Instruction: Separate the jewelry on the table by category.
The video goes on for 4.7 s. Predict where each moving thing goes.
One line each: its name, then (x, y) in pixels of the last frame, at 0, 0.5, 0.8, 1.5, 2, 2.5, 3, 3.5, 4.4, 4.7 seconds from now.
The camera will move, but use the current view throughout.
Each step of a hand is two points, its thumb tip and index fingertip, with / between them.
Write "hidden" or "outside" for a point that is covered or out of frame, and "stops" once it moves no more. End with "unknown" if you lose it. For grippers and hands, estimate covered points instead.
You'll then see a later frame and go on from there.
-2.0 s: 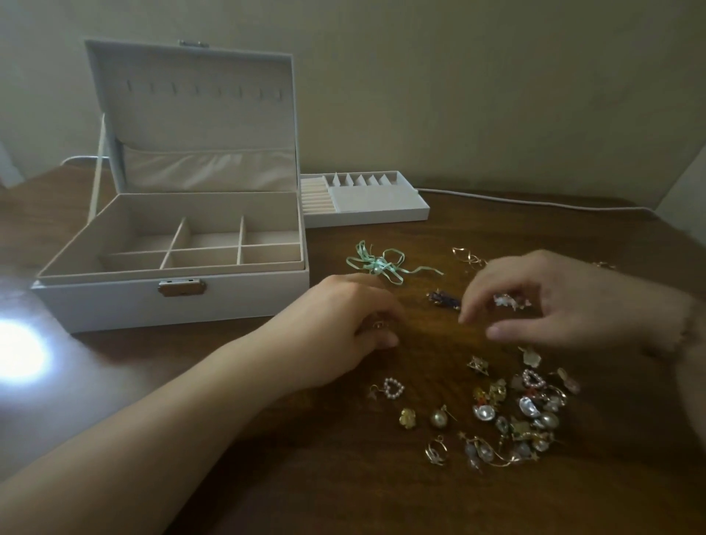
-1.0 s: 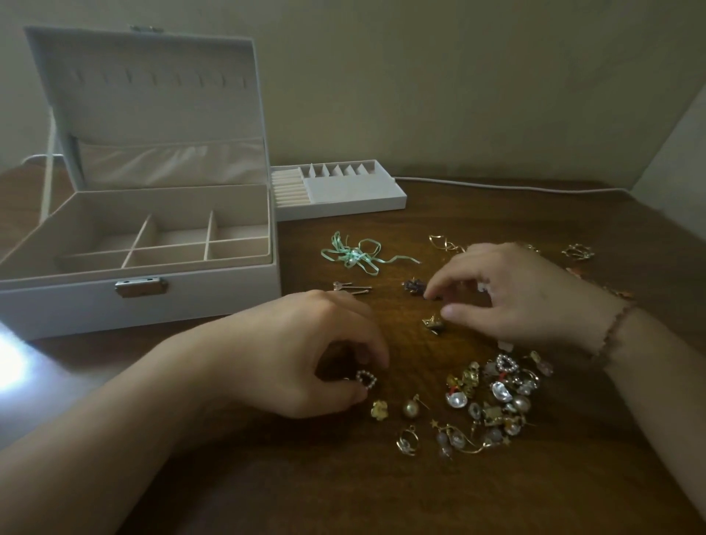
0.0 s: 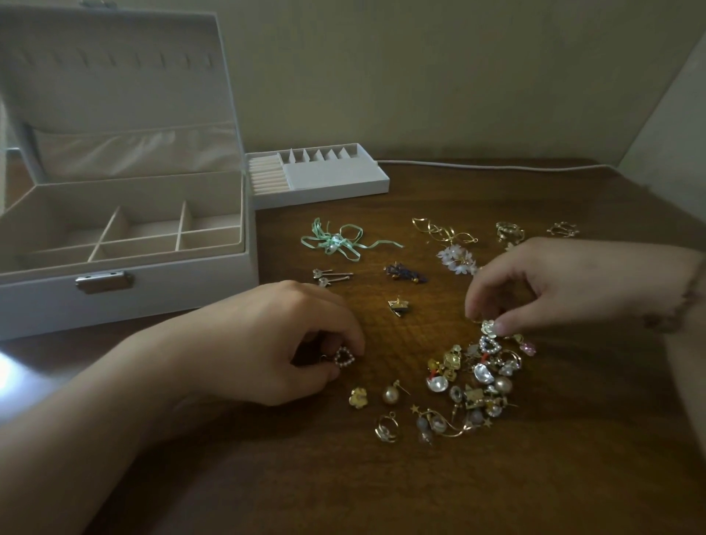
gold rectangular earring: (474, 396) (474, 396) (474, 396) (474, 396) (474, 396) (474, 396) (474, 396) (474, 396) (464, 396) (443, 312)
white rose earring: (489, 328) (496, 352) (496, 352) (496, 352) (496, 352) (496, 352) (496, 352) (521, 354) (504, 388) (498, 399)
oval crystal earring: (482, 374) (482, 374) (482, 374) (482, 374) (482, 374) (483, 378) (496, 379) stops
right hand: (486, 333)/(464, 324) (488, 342)/(475, 347) (463, 303)/(455, 304) (411, 302)/(395, 291) (491, 346)/(485, 345) (467, 384)/(461, 379) (510, 363)/(490, 344) (516, 375)/(478, 346) (450, 397)/(469, 401) (442, 308)/(452, 318)

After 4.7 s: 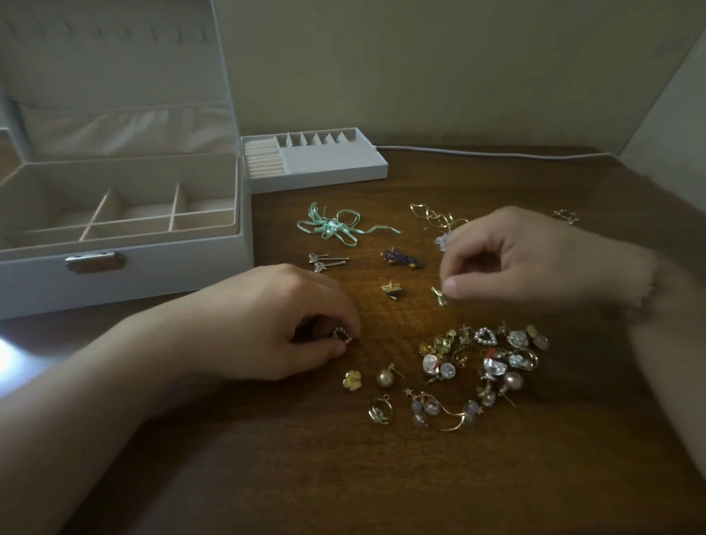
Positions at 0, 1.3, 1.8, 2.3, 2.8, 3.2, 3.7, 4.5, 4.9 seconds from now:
pearl heart earring: (341, 334) hidden hidden (349, 340) (349, 340) (349, 340) (349, 340) (347, 343) (362, 268)
pearl heart earring: (485, 336) (469, 362) (455, 378) (450, 373) (445, 369) (442, 359) (429, 353) (423, 343) (444, 317)
gold rectangular earring: (439, 296) (384, 289) stops
pink and yellow earring: (537, 338) (528, 398) (514, 425) stops
large pearl drop earring: (513, 381) (505, 410) (462, 441) stops
grey bead hook earring: (425, 408) hidden hidden hidden hidden (384, 392) stops
grey bead hook earring: (471, 410) (467, 412) (436, 431) stops
oval crystal earring: (494, 366) (476, 387) (431, 406) stops
right hand: (438, 291)/(449, 302) (479, 400)/(453, 368) (459, 392)/(432, 376) (436, 372)/(437, 360) (426, 360)/(434, 357) (430, 344)/(434, 349) (416, 357)/(426, 345) (403, 347)/(411, 333) (428, 328)/(439, 329)

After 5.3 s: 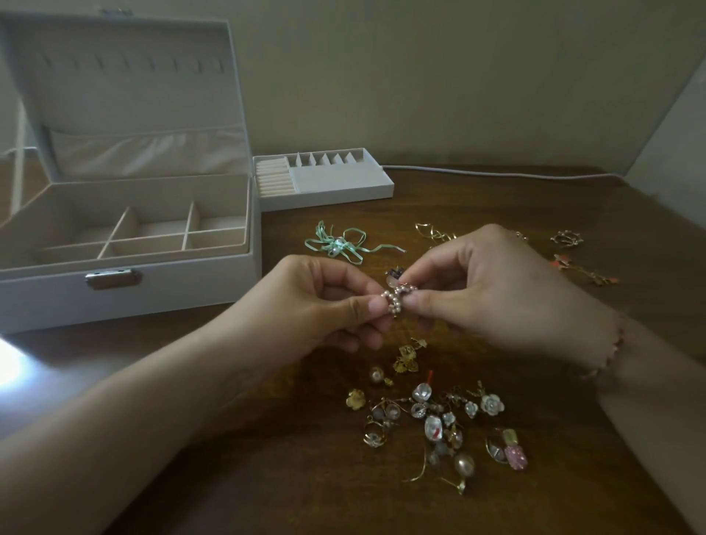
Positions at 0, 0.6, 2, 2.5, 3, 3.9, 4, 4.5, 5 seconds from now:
pearl heart earring: (392, 302) (393, 308) hidden hidden (457, 308) stops
pearl heart earring: (405, 290) (420, 282) hidden hidden (476, 302) stops
pink and yellow earring: (514, 451) (514, 451) (514, 451) (514, 451) (514, 451) (514, 451) (514, 451) (545, 450) (548, 280)
yellow gold petal earring: (407, 354) (407, 354) (411, 354) (441, 301) (528, 297) (554, 308) stops
left hand: (389, 306)/(396, 305) (393, 307)/(394, 305) (360, 330)/(391, 339) (387, 343)/(404, 331) (409, 344)/(429, 322) (429, 462)/(464, 360) (440, 481)/(477, 366) (438, 476)/(476, 377) (403, 361)/(424, 261)
right hand: (398, 299)/(390, 298) (415, 290)/(409, 296) (405, 362)/(391, 353) (449, 305)/(442, 296) (529, 294)/(519, 293) (523, 468)/(501, 405) (536, 501)/(521, 431) (528, 470)/(544, 466) (540, 284)/(546, 286)

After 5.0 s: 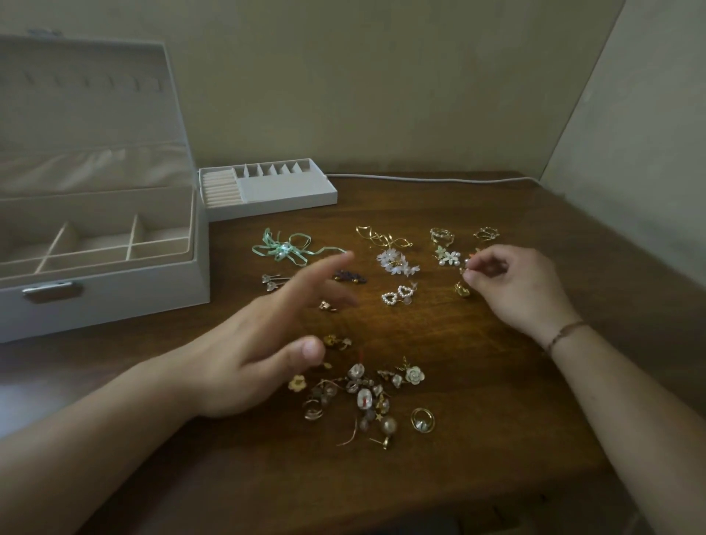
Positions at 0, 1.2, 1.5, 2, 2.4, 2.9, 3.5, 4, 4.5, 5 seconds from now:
white rose earring: (414, 375) hidden hidden hidden hidden hidden hidden (427, 317) (473, 291) (506, 272)
pink and yellow earring: (464, 268) (455, 283) stops
left hand: (324, 337)/(348, 255) (322, 338)/(350, 315) (287, 343)/(315, 341) (315, 341)/(341, 340) (323, 356)/(342, 340) (320, 363)/(339, 340) (319, 393)/(341, 369) (321, 376)/(351, 329) (328, 380)/(352, 336) (306, 320)/(339, 269)
right hand: (460, 272)/(463, 273) (411, 344)/(402, 331) (408, 341)/(397, 333) (415, 339)/(396, 340) (402, 369)/(383, 342) (408, 355)/(384, 337) (404, 348)/(389, 338) (425, 322)/(414, 310) (526, 271)/(523, 272) (495, 277)/(496, 266)

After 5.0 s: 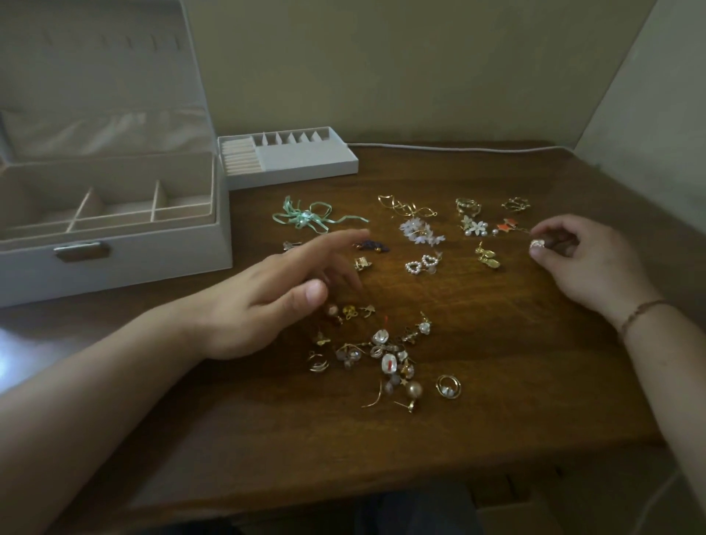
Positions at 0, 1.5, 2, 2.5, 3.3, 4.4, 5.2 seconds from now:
gold hoop crystal earring: (448, 386) (448, 386) (448, 361) stops
grey bead hook earring: (349, 354) (349, 354) (349, 354) (333, 359) (326, 357) stops
left hand: (333, 280)/(364, 234) (321, 348)/(352, 332) (329, 353)/(352, 336) (323, 365)/(336, 357) (321, 295)/(337, 284) (289, 278)/(308, 271) (283, 363)/(300, 350)
right hand: (524, 249)/(526, 238) (445, 335)/(425, 335) (452, 358)/(449, 360) (419, 319)/(402, 304) (448, 310)/(430, 295) (456, 300)/(441, 291) (460, 278)/(455, 275)

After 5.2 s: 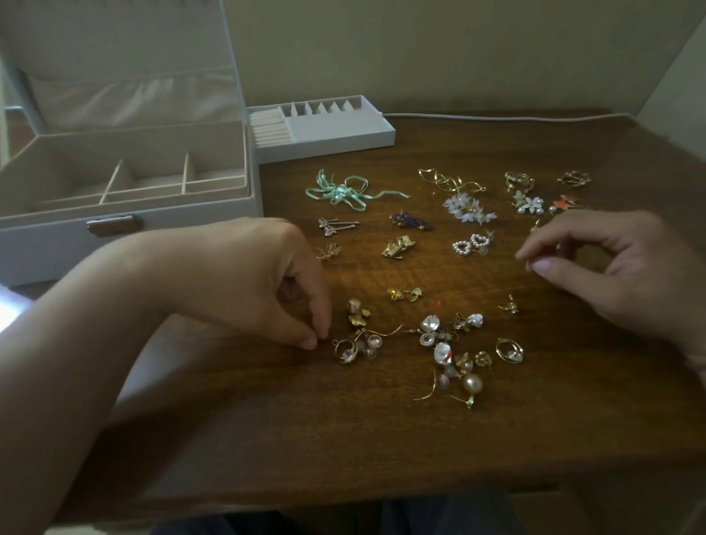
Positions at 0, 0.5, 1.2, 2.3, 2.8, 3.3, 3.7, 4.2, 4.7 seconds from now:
white rose earring: (603, 222) (603, 222) (603, 222) (589, 231) (570, 222) (507, 263) (510, 265) (510, 265) hidden
left hand: (327, 350)/(344, 336) (334, 346)/(353, 336) (405, 341)/(436, 268) (447, 408)/(510, 357) (447, 387)/(479, 366) (412, 376)/(431, 358) (436, 383)/(450, 367) (363, 265)/(378, 258) (342, 329)/(376, 293)
right hand: (523, 260)/(517, 257) (513, 310)/(503, 304) (509, 318)/(500, 303) (578, 235)/(577, 229) (565, 230)/(563, 216) (507, 277)/(492, 254) (532, 263)/(515, 248) (532, 269)/(519, 264) (462, 338)/(416, 306)

